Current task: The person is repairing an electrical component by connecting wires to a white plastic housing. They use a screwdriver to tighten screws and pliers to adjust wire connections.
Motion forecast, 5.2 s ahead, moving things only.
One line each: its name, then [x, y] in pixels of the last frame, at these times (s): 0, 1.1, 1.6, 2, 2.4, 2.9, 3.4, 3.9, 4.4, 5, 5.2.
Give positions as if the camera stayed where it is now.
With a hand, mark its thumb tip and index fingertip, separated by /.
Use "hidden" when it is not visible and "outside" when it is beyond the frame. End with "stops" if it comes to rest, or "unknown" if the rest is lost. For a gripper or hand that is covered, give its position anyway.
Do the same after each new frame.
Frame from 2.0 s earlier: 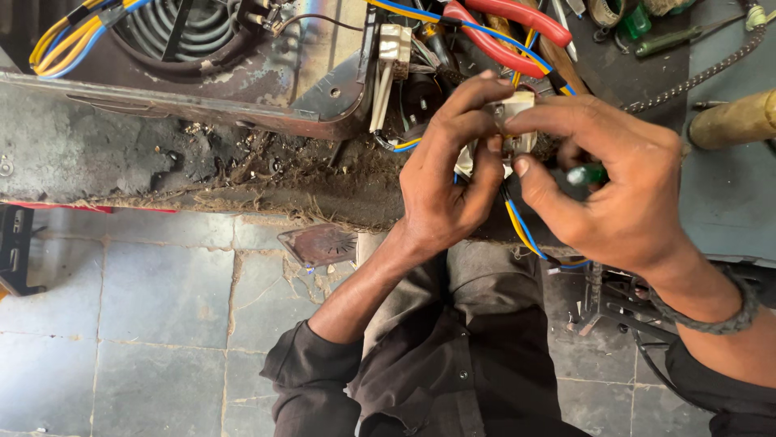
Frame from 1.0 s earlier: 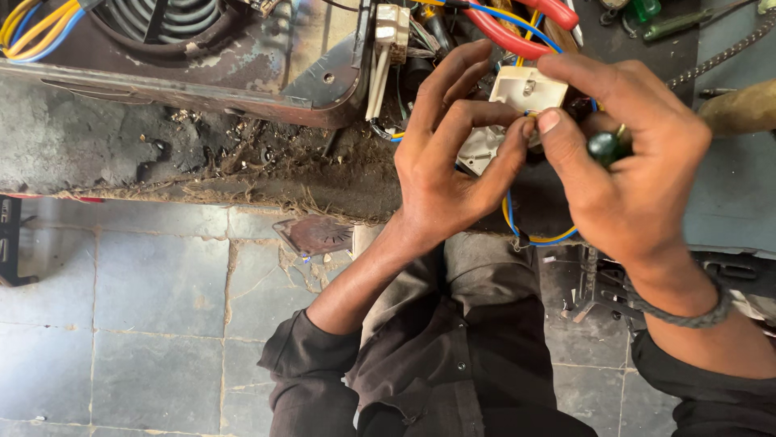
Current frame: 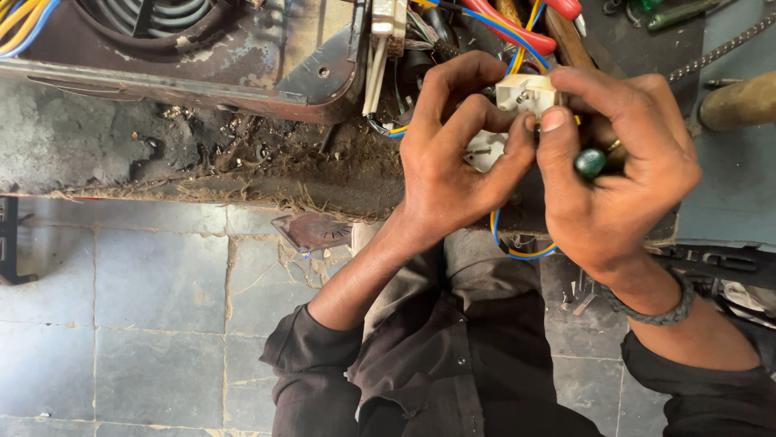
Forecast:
white plastic plug housing: [526, 100] [523, 93] [518, 79] [518, 79] [517, 76] [525, 69] [517, 64] [518, 62] [519, 99] [510, 90] [510, 86]
green-handled screwdriver: [590, 163] [559, 188] [542, 160] [548, 145] [541, 139] [538, 131] [552, 112] [556, 125] [606, 139] [611, 128] [595, 128]
blue and yellow wire bundle: [506, 246] [521, 221] [612, 61] [633, 61] [641, 74] [630, 51] [653, 35] stops
left hand: [527, 118]/[503, 117] [513, 99]/[504, 60] [507, 93]/[494, 55] [490, 91]/[485, 58] [491, 89]/[488, 60] [496, 99]/[497, 78] [496, 103]/[502, 84] [511, 106]/[509, 73] [523, 133]/[516, 60] [513, 117]/[506, 55] [506, 119]/[499, 59]
right hand: [550, 115]/[562, 90] [518, 147]/[533, 124] [514, 118]/[529, 102] [524, 114]/[534, 99] [520, 106]/[531, 92] [524, 108]/[537, 106] [525, 96]/[541, 91] [542, 91]/[542, 77] [543, 123]/[552, 113] [546, 103]/[548, 86] [541, 110]/[548, 103]

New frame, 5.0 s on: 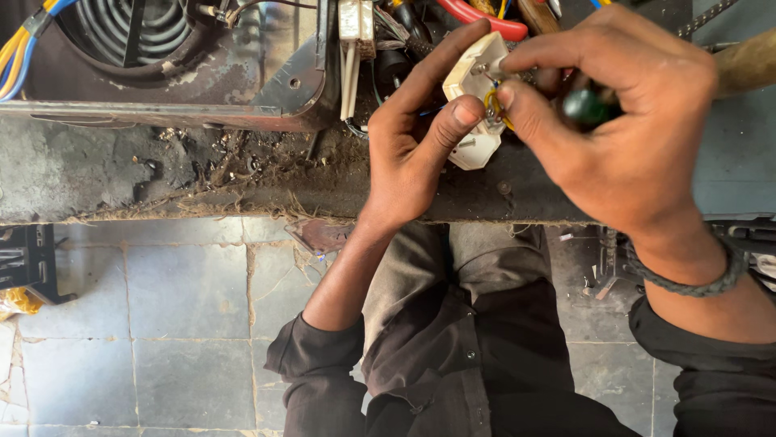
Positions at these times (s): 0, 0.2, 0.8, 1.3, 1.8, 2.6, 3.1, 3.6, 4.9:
green-handled screwdriver: [587, 108] [572, 109] [563, 127] [549, 136] [610, 158] [613, 151] [590, 147] [563, 153] [514, 165]
blue and yellow wire bundle: [600, 4] [600, 4] [600, 4] [600, 4] [544, 141] [575, 140] [566, 119] [658, 55] [613, 82]
left hand: [479, 108]/[472, 40] [473, 111]/[466, 45] [483, 120]/[468, 48] [488, 128]/[469, 45] [461, 118]/[451, 46] [482, 121]/[465, 45] [480, 118]/[464, 48] [478, 111]/[462, 52] [473, 98]/[449, 43]
right hand: [516, 88]/[514, 70] [513, 95]/[518, 88] [508, 88]/[522, 85] [521, 102]/[520, 88] [515, 148]/[537, 103] [528, 125]/[537, 111] [552, 123]/[550, 108] [534, 115]/[533, 101] [493, 97]/[507, 91]

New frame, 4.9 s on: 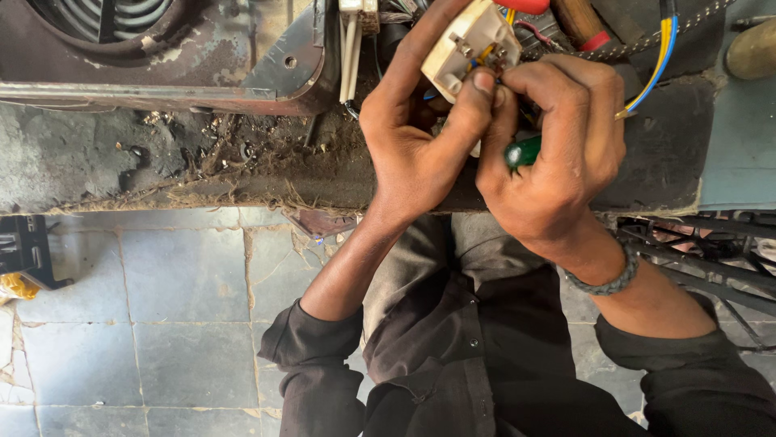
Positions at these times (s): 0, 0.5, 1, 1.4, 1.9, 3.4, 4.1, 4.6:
white plastic plug housing: [470, 51] [449, 50] [453, 43] [452, 39] [464, 38] [453, 40] outside outside
green-handled screwdriver: [523, 153] [537, 146] [521, 143] [517, 119] [506, 120] [526, 113] outside outside
left hand: [479, 77]/[453, 13] [460, 73]/[437, 17] [424, 83]/[433, 22] [434, 76]/[434, 25] [447, 78]/[447, 25] [427, 74]/[438, 4] outside outside
right hand: [502, 76]/[518, 70] [505, 95]/[507, 76] [503, 95]/[488, 67] [518, 71]/[494, 51] [497, 63]/[497, 48] [476, 61]/[485, 47] outside [522, 28]/outside

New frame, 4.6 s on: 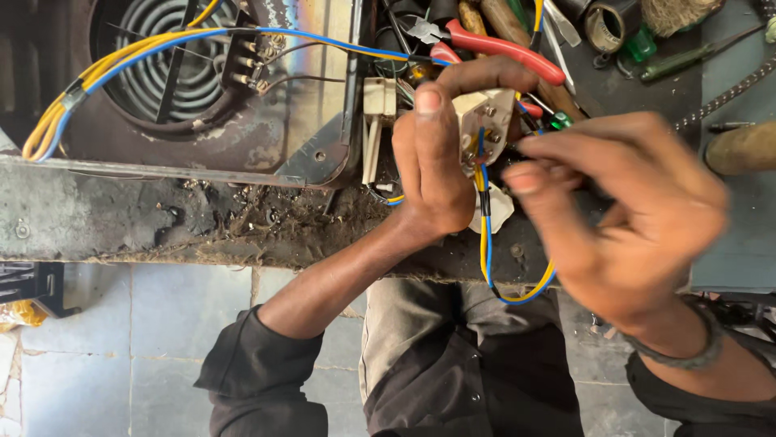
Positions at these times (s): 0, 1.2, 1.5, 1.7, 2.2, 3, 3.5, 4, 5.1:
white plastic plug housing: [485, 125] [492, 134] [494, 128] [492, 130] [489, 131] [490, 122] [499, 111] [498, 117] [502, 119]
blue and yellow wire bundle: [512, 297] [512, 297] [512, 297] [505, 250] [514, 233] [621, 162] [622, 125] [508, 212] [534, 222]
left hand: [419, 104]/[510, 93] [457, 134]/[526, 98] [439, 120]/[511, 88] [439, 122]/[513, 88] [436, 128]/[502, 89] [436, 111]/[500, 82] [445, 88]/[525, 82] [439, 82]/[527, 86] [459, 101]/[535, 90]
right hand: [535, 159]/[550, 136] [510, 134]/[523, 141] [529, 168]/[529, 157] [490, 206]/[496, 193] [491, 181]/[488, 182] [500, 160]/[511, 158] [509, 149]/[529, 162] [507, 165]/[541, 162] [525, 126]/[541, 122]

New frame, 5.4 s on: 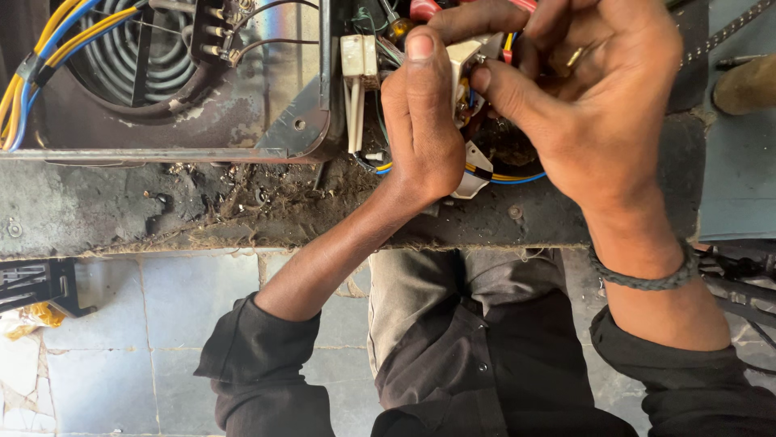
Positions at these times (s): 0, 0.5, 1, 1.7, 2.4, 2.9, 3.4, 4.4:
left hand: [411, 48]/[505, 31] [402, 50]/[505, 36] [413, 56]/[497, 30] [399, 45]/[495, 30] [394, 46]/[489, 31] [406, 63]/[488, 39] [426, 62]/[476, 39] [422, 51]/[454, 91]
right hand: [490, 70]/[531, 41] [494, 87]/[493, 76] [478, 78]/[494, 80] [486, 99]/[501, 87] [559, 97]/[556, 77] [477, 82]/[490, 90] [498, 83]/[501, 81] [486, 69]/[496, 79]

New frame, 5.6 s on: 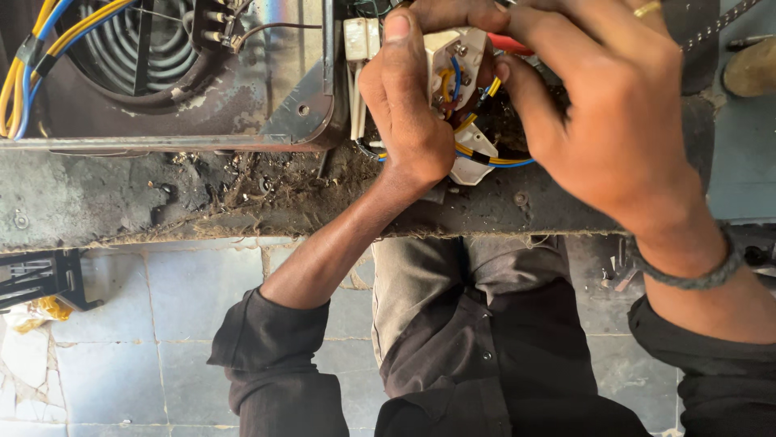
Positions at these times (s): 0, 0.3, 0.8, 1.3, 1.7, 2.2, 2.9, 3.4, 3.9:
white plastic plug housing: [455, 67] [449, 61] [432, 53] [457, 48] [460, 46] [469, 56] [467, 49] [466, 55] [472, 57]
blue and yellow wire bundle: [512, 163] [512, 163] [573, 116] [589, 104] [588, 89] [533, 151] [591, 33] stops
left hand: [385, 29]/[480, 38] [372, 32]/[475, 30] [353, 30]/[453, 24] [384, 33]/[473, 28] [394, 32]/[473, 20] [399, 28]/[487, 31] [419, 34]/[493, 23] [429, 52]/[490, 24] [432, 42]/[501, 26]
right hand: [536, 65]/[527, 35] [492, 116]/[499, 104] [453, 130]/[476, 111] [474, 121]/[503, 116] [483, 114]/[501, 138] [496, 124]/[495, 122] [491, 96]/[484, 74] [488, 66]/[494, 78] [494, 88]/[501, 78]

